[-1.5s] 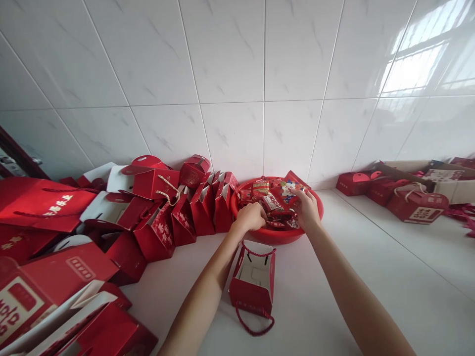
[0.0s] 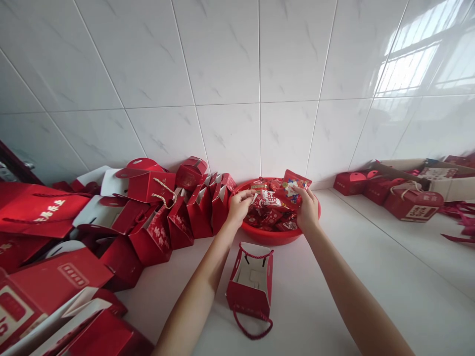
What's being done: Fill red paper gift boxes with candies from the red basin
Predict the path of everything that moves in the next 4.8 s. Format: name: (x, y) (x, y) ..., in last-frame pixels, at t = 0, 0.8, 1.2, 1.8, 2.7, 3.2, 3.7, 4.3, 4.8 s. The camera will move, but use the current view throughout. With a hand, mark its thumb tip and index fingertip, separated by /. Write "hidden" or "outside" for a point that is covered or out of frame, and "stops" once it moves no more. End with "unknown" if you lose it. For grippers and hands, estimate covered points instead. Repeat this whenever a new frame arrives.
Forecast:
left hand: (253, 198)/(258, 193) (259, 196)/(258, 188) (245, 202)/(255, 191) (255, 225)/(260, 223) (267, 206)/(268, 204) (260, 204)/(259, 201) (261, 227)/(266, 227) (264, 204)/(268, 196) (265, 197)/(265, 191)

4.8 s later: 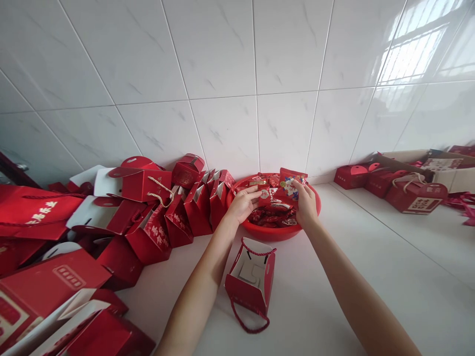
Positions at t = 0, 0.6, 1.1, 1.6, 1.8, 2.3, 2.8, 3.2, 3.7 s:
left hand: (263, 193)/(264, 187) (271, 190)/(268, 184) (273, 220)/(276, 214) (260, 189)/(259, 193) (258, 184)/(255, 189) (269, 192)/(270, 187) (274, 197)/(264, 178) stops
right hand: (292, 179)/(290, 183) (274, 188)/(275, 185) (289, 180)/(292, 180) (288, 180)/(291, 179) (287, 181)/(290, 179) (284, 182)/(286, 181) (281, 184)/(284, 184) (277, 185)/(278, 187) (277, 188)/(279, 186)

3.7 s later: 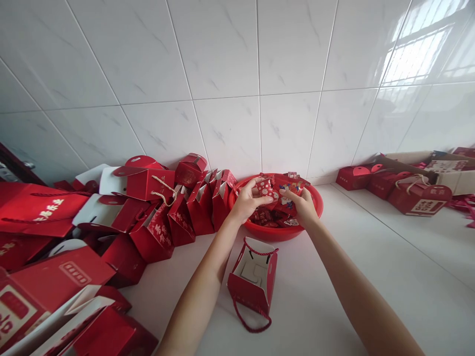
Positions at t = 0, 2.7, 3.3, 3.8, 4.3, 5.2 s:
red gift box with rope handles: (252, 277) (239, 279) (236, 279) (241, 267) (247, 268) (248, 268)
red snack packet with cartoon print: (291, 191) (283, 290) (281, 300) (283, 293) (295, 274) (276, 213)
handful of red wrapped candies: (263, 189) (244, 251) (241, 255) (238, 244) (247, 242) (246, 262)
left hand: (274, 198)/(267, 180) (235, 258)/(248, 256) (229, 267)/(228, 263) (233, 254)/(239, 253) (243, 255)/(250, 248) (242, 265)/(261, 240)
right hand: (280, 188)/(281, 187) (285, 299)/(278, 295) (290, 307)/(292, 307) (293, 299)/(297, 299) (296, 284)/(287, 279) (276, 205)/(271, 205)

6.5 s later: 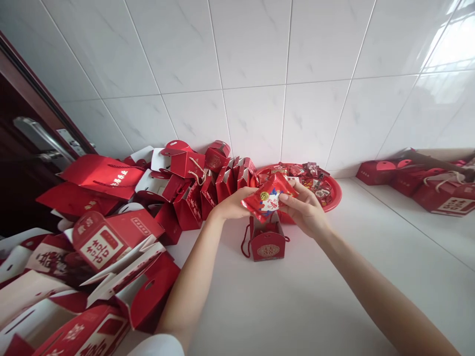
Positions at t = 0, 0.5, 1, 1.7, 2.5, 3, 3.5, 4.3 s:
red snack packet with cartoon print: (269, 199) (266, 209) hidden hidden hidden hidden hidden hidden
left hand: (267, 214)/(266, 209) (243, 219)/(257, 217) (242, 222)/(262, 210) (247, 229)/(262, 215) (258, 223)/(254, 227) (253, 213)/(266, 211) (255, 237)/(263, 237) (265, 227)/(273, 228)
right hand: (281, 195)/(285, 191) (268, 202)/(274, 201) (268, 222)/(255, 216) (293, 222)/(279, 221) (290, 244)/(306, 250) (291, 223)/(282, 221) (288, 229)/(275, 228) (291, 225)/(283, 228)

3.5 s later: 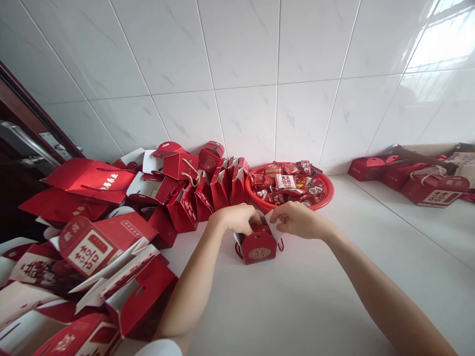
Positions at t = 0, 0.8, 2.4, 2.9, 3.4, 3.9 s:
left hand: (252, 236)/(259, 236) (260, 226)/(269, 227) (253, 224)/(270, 208) (252, 230)/(256, 220) (261, 232)/(253, 232) (259, 237)/(258, 227)
right hand: (283, 226)/(271, 226) (286, 222)/(278, 226) (273, 229)/(272, 239) (272, 240)/(271, 241) (272, 234)/(279, 231) (268, 229)/(285, 234)

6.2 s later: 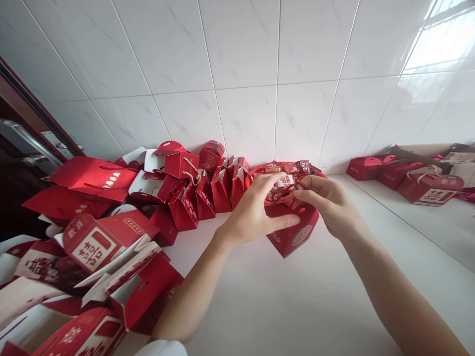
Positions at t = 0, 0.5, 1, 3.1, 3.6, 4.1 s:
red gift box with rope handles: (292, 226) (350, 215) (366, 197) (380, 198) stops
red gift box with round gold emblem: (145, 291) (145, 291) (145, 291) (141, 304) (155, 304) (230, 245)
left hand: (300, 219)/(291, 177) (324, 225)/(319, 201) (332, 282)/(336, 282) unknown
right hand: (292, 191)/(300, 198) (362, 169)/(370, 166) (376, 177)/(379, 176) (149, 329)/(140, 296) (172, 308)/(159, 285) (254, 230)/(253, 228)

